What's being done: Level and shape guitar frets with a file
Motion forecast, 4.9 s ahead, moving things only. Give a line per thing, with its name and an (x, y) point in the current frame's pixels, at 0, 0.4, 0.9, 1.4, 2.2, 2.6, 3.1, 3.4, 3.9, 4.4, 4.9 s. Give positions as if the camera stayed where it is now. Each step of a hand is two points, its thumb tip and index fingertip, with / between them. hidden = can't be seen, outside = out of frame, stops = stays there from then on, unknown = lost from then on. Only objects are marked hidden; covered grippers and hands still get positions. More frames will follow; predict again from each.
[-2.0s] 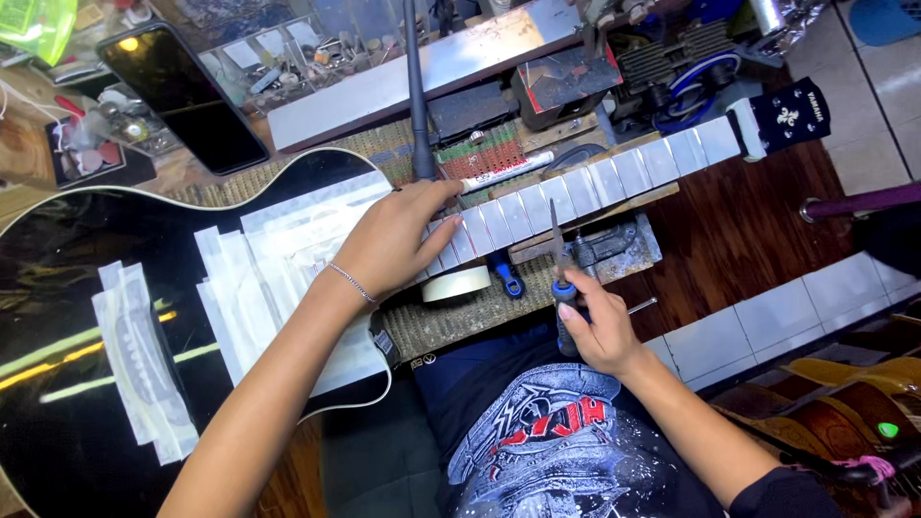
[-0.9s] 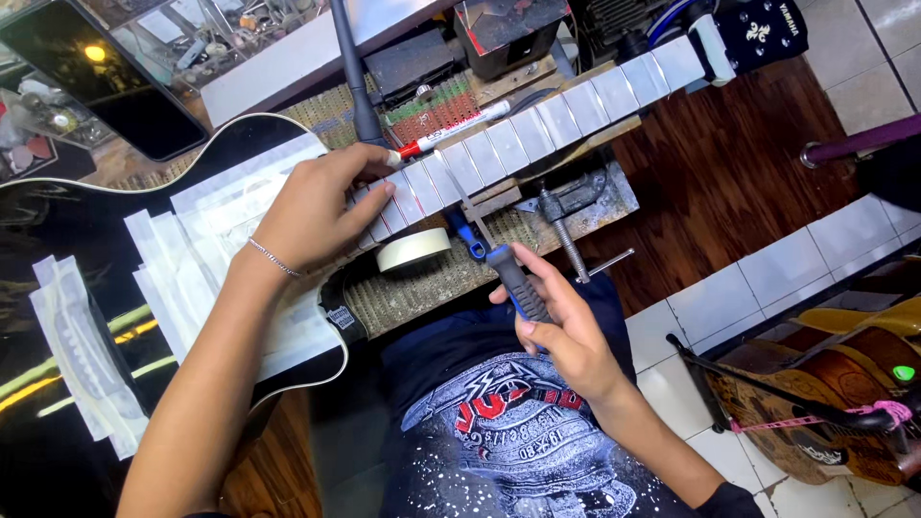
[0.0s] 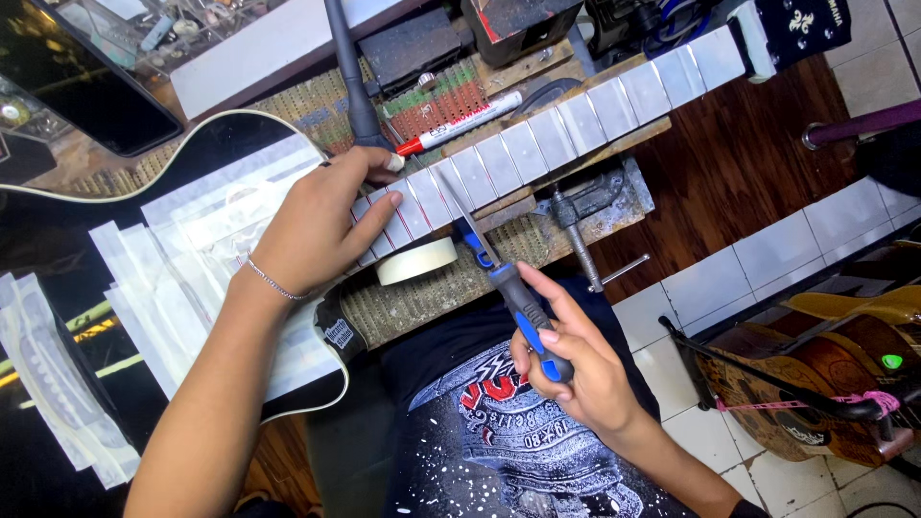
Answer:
metal file with blue and gray handle: (498, 269) (494, 280) (496, 272) (497, 288) (504, 307) (507, 306) (500, 302) (503, 307) (490, 288) (491, 279) (507, 308)
left hand: (393, 198)/(393, 164) (412, 226)/(407, 185) (415, 240)/(422, 194) (413, 235)/(422, 200) stops
right hand: (543, 332)/(520, 269) (518, 358)/(519, 282) (538, 337)/(528, 274) (527, 351)/(519, 295) (530, 367)/(531, 314) (531, 366)/(532, 313) (527, 361)/(532, 309) (525, 358)/(524, 307) (517, 350)/(519, 296) (518, 342)/(515, 289) (536, 351)/(525, 308)

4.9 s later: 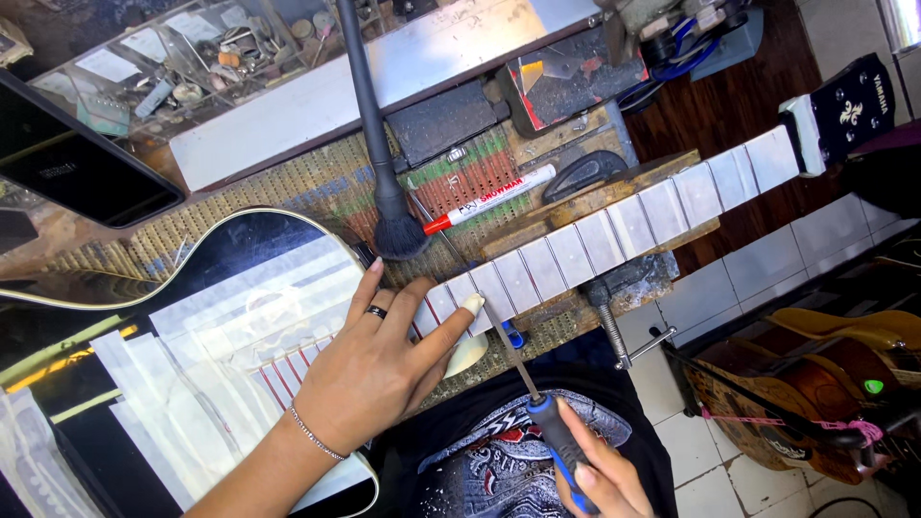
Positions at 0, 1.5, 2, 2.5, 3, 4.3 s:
metal file with blue and gray handle: (537, 399) (508, 362) (526, 396) (517, 377) (515, 373) (513, 355)
right hand: (573, 457)/(553, 395) (526, 444)/(530, 387) (550, 459)/(549, 412) (531, 452)/(534, 391) (540, 450)/(542, 395) (546, 430)/(539, 367)

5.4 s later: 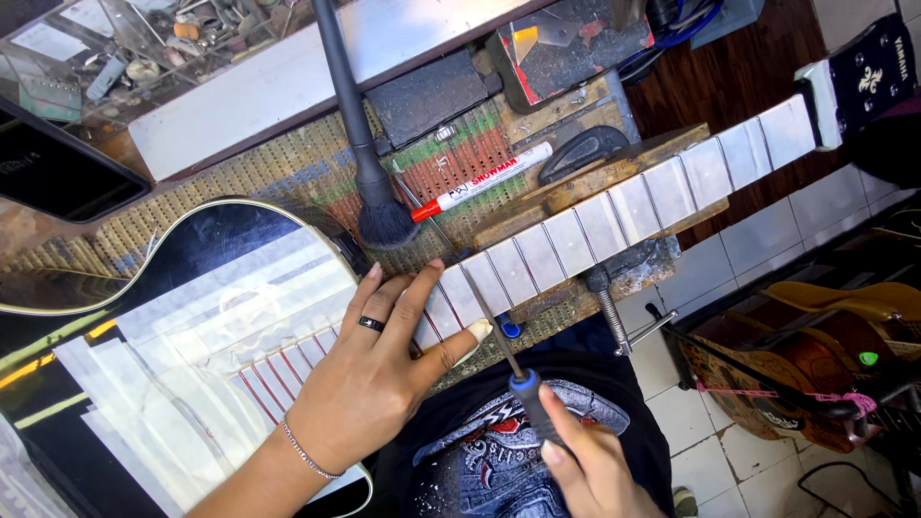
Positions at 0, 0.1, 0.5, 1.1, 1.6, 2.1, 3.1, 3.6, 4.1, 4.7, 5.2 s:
metal file with blue and gray handle: (520, 374) (531, 374) (567, 380) (541, 378) (522, 384) (527, 397) (532, 385) (524, 386) (519, 379) (518, 391) (520, 383)
left hand: (442, 356)/(476, 326) (444, 357)/(472, 331) (452, 337)/(460, 292) (418, 358)/(422, 311) (424, 346)/(440, 315) (412, 348)/(450, 322) (421, 352)/(390, 273) (421, 350)/(397, 276) (425, 355)/(438, 318) (425, 350)/(440, 312) (427, 351)/(444, 315)
right hand: (553, 443)/(552, 391) (575, 441)/(558, 382) (612, 439)/(595, 381) (593, 450)/(567, 382) (569, 454)/(549, 386) (561, 461)/(558, 407) (585, 462)/(556, 387) (558, 476)/(549, 395) (559, 460)/(549, 388) (549, 468)/(540, 400) (550, 450)/(545, 385)

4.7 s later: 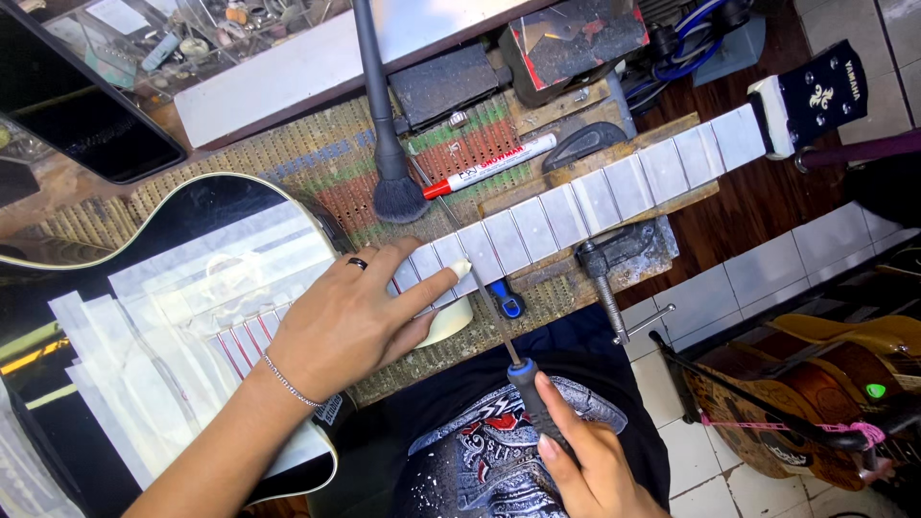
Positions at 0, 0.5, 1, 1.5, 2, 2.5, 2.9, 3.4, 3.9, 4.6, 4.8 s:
metal file with blue and gray handle: (518, 364) (519, 364) (497, 323) (498, 326) (515, 357) (518, 377) (518, 366) (502, 320) (512, 349) (502, 339) (510, 355)
right hand: (545, 440)/(538, 375) (546, 429)/(545, 369) (525, 417)/(524, 349) (527, 411)/(526, 344) (539, 438)/(533, 371) (531, 430)/(530, 365) (549, 434)/(544, 374) (550, 397)/(533, 334) (543, 427)/(538, 361) (524, 415)/(526, 359) (523, 428)/(527, 369)

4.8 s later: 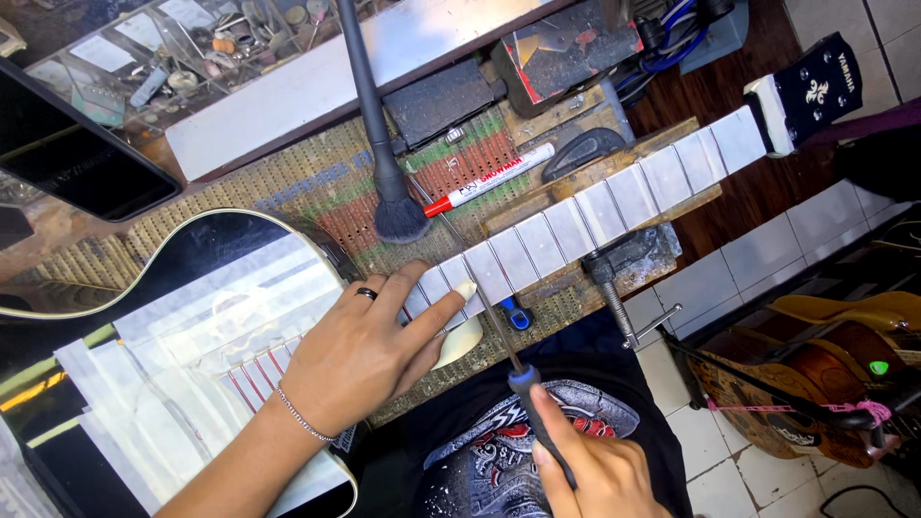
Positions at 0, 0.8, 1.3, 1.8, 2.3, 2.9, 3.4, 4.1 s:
metal file with blue and gray handle: (520, 370) (527, 377) (510, 353) (530, 386) (527, 380) (513, 360) (523, 376) (515, 370)
left hand: (440, 331)/(458, 294) (439, 333)/(459, 298) (439, 335)/(459, 297) (439, 333)/(456, 295) (440, 334)/(461, 304) (439, 333)/(459, 303) (440, 336)/(461, 314) (438, 335)/(461, 313)
right hand: (539, 443)/(538, 383) (551, 447)/(550, 391) (531, 436)/(534, 377) (549, 456)/(549, 402) (549, 453)/(550, 399) (531, 438)/(533, 383) (543, 452)/(545, 400) (535, 440)/(537, 389)

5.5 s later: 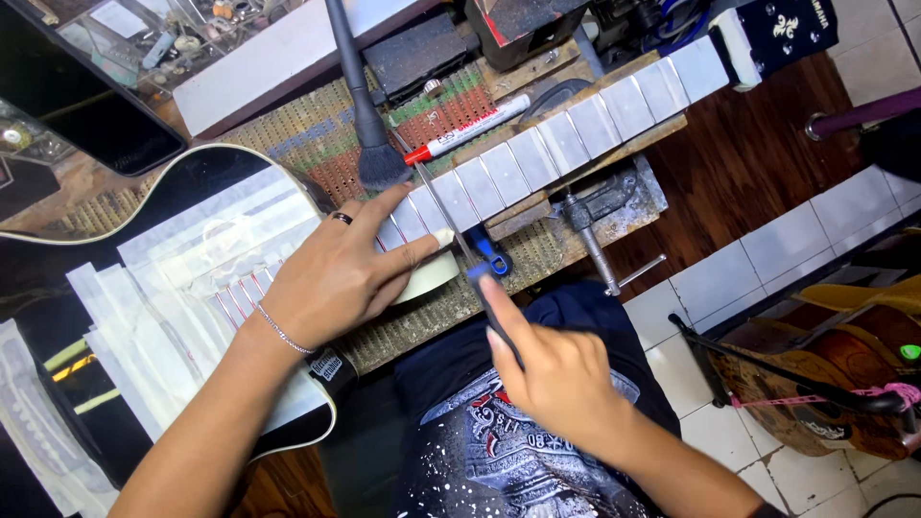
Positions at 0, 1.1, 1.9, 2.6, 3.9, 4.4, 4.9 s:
metal file with blue and gray handle: (475, 265) (508, 320) (517, 321) (489, 294) (528, 299) (516, 309) (504, 324)
left hand: (412, 265)/(436, 242) (411, 263)/(438, 242) (412, 264)/(433, 235) (412, 268)/(436, 243) (410, 263)/(425, 222) (413, 264)/(417, 219) (403, 265)/(432, 245)
right hand: (500, 344)/(495, 292) (548, 387)/(539, 326) (567, 380)/(543, 326) (519, 372)/(510, 312) (567, 365)/(550, 312) (551, 377)/(543, 314) (529, 391)/(520, 327)

